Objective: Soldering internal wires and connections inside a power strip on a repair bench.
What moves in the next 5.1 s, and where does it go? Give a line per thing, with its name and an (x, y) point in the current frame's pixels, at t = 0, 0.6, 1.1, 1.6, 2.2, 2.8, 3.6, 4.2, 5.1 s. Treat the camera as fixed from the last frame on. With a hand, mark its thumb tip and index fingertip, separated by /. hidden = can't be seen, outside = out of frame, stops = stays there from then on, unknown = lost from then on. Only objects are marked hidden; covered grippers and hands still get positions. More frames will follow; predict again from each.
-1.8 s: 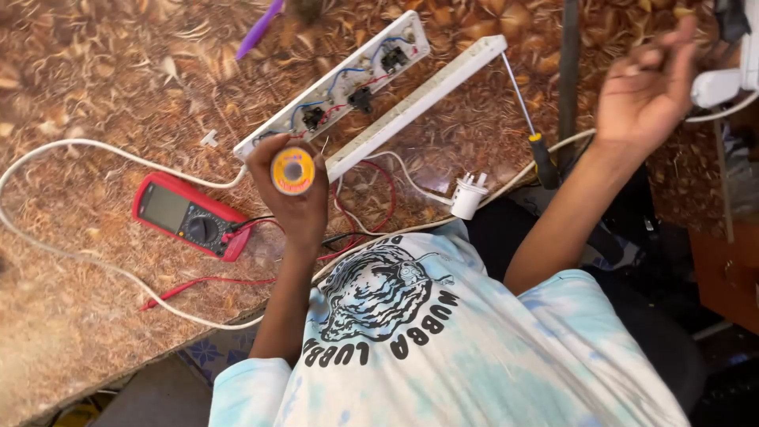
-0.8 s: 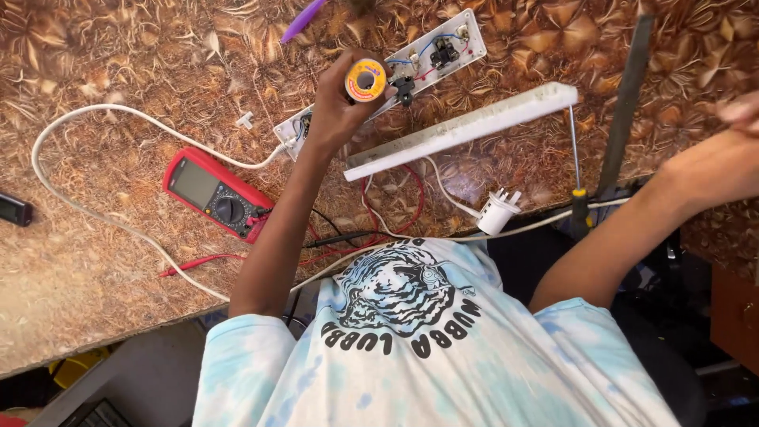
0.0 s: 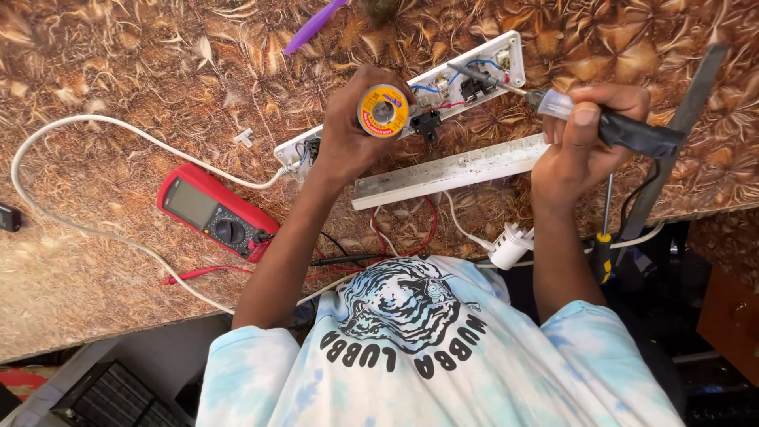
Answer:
solder wire spool with yellow label: (383, 111) (382, 97) (385, 100) (391, 106) (399, 111) (400, 111) (393, 103) (399, 141) (351, 135)
soldering iron with black taped handle: (572, 111) (554, 111) (568, 96) (572, 122) (547, 134) (531, 134) (593, 126) (488, 106) (492, 126)
open white power strip with wiring: (409, 103) (409, 99) (412, 100) (420, 104) (431, 103) (433, 105) (429, 106) (400, 120) (400, 120)
left hand: (408, 123)/(405, 95) (397, 113)/(402, 75) (392, 126)/(404, 81) (396, 130)/(407, 87) (396, 128)/(414, 91) (396, 129)/(413, 92) (395, 125)/(410, 79) (424, 172)/(417, 136) (389, 147)/(388, 139)
right hand: (585, 111)/(584, 104) (565, 119)/(574, 104) (558, 116)/(588, 95) (584, 113)/(603, 117) (554, 122)/(581, 122) (528, 119)/(554, 122) (592, 142)/(619, 129) (456, 166)/(477, 125) (467, 163)/(481, 150)

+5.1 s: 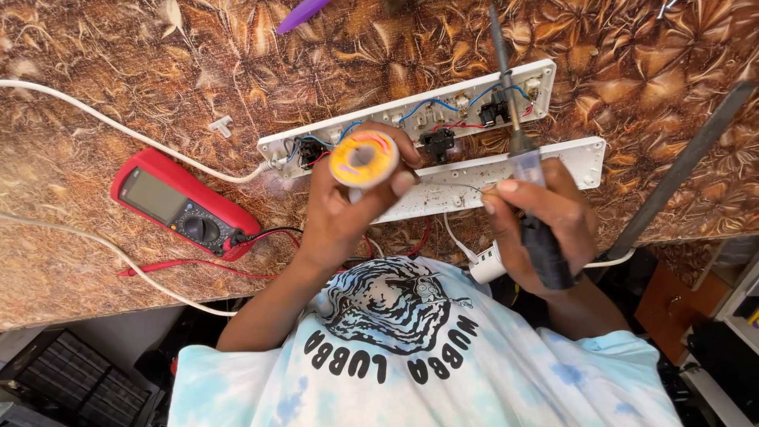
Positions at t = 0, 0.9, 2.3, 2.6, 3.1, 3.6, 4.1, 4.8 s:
solder wire spool with yellow label: (364, 160) (403, 187) (385, 184) (387, 187) (390, 190) (393, 193) (394, 191) (393, 186)
soldering iron with black taped handle: (525, 164) (589, 196) (525, 214) (524, 214) (518, 214) (521, 213) (516, 215) (512, 216)
left hand: (409, 179)/(407, 168) (412, 175)/(421, 165) (413, 164)/(413, 152) (411, 166)/(406, 165) stops
right hand: (490, 199)/(511, 191) (587, 220)/(617, 190) (528, 221)/(550, 213) (526, 221)/(548, 213) (516, 221)/(533, 214) (518, 218)/(537, 210) (513, 219)/(529, 213) (510, 224)/(525, 217)

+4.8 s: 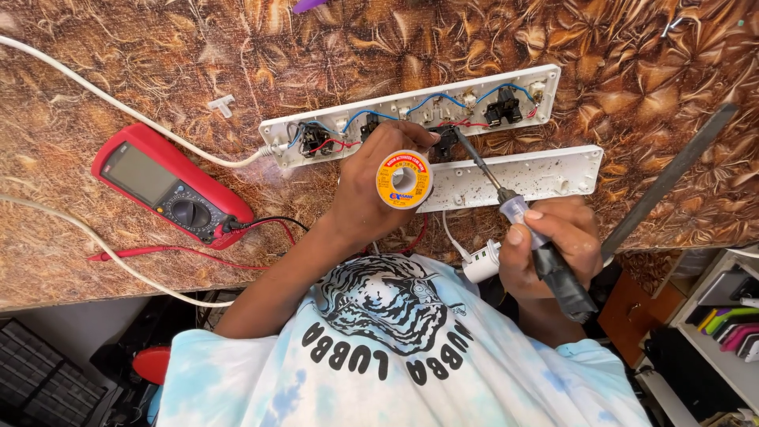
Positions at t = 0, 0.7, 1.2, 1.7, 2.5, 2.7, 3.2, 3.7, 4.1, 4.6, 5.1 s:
solder wire spool with yellow label: (403, 179) (410, 172) (409, 171) (408, 171) (409, 170) (409, 170) (410, 169) (411, 168) stops
soldering iron with black taped handle: (519, 216) (523, 217) (512, 216) (505, 218) (488, 219) (493, 218) (581, 180) (560, 207) (528, 200) (517, 197) (514, 199)
left hand: (426, 163)/(420, 164) (431, 168)/(425, 157) (430, 167)/(426, 154) (430, 166)/(426, 153) (431, 165)/(424, 154) (431, 165)/(426, 153) (427, 161)/(431, 148) (428, 163)/(429, 148) (428, 164)/(426, 149) (425, 168)/(427, 150) (432, 168)/(432, 146)
right hand: (517, 224)/(532, 217) (522, 221)/(536, 218) (505, 223)/(519, 219) (495, 230)/(509, 222) (475, 239)/(486, 228) (484, 238)/(494, 227) (573, 203)/(598, 179) (553, 202)/(579, 200) (523, 195)/(550, 200) (512, 190)/(535, 196) (511, 192)/(526, 204)

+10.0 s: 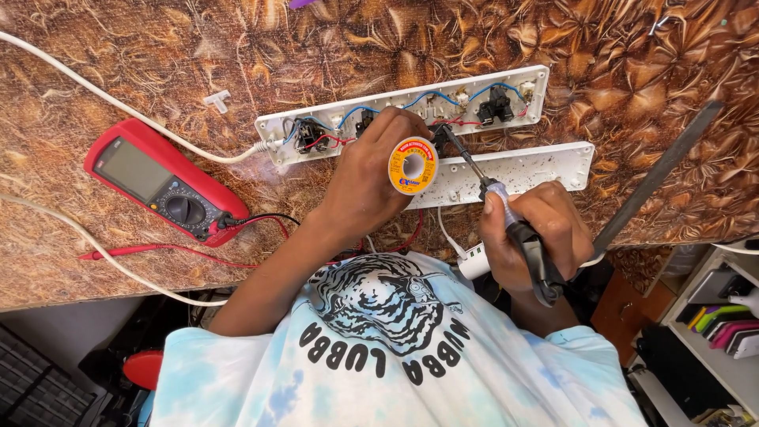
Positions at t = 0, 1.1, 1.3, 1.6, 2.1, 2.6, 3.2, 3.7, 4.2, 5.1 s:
soldering iron with black taped handle: (500, 202) (502, 205) (501, 205) (502, 205) (501, 206) (499, 205) (501, 205) (504, 205) (503, 205) (547, 207)
right hand: (492, 189)/(510, 206) (492, 196)/(510, 210) (493, 193)/(510, 208) (493, 195)/(511, 209) (491, 195)/(510, 209) (490, 194)/(509, 209) (491, 196)/(511, 209) (492, 198)/(512, 210) (493, 199)/(513, 209) (551, 229)/(564, 216)

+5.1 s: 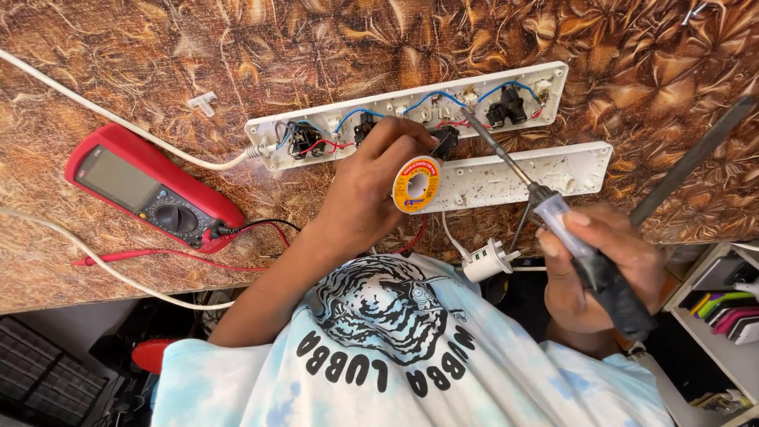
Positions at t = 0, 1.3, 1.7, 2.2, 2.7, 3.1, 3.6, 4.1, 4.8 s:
solder wire spool with yellow label: (416, 185) (423, 196) (425, 197) (422, 194) (416, 191) (404, 183) (397, 179) (399, 181) (407, 183)
soldering iron with black taped handle: (557, 218) (516, 224) (517, 224) (541, 246) (561, 216) (577, 227) (555, 209) (532, 198) (548, 206)
right hand: (561, 241)/(576, 229) (507, 231)/(531, 229) (506, 232)/(531, 229) (542, 254)/(562, 259) (556, 245)/(573, 226) (588, 272)/(593, 229) (562, 244)/(561, 202) (532, 227)/(538, 192) (562, 242)/(563, 204)

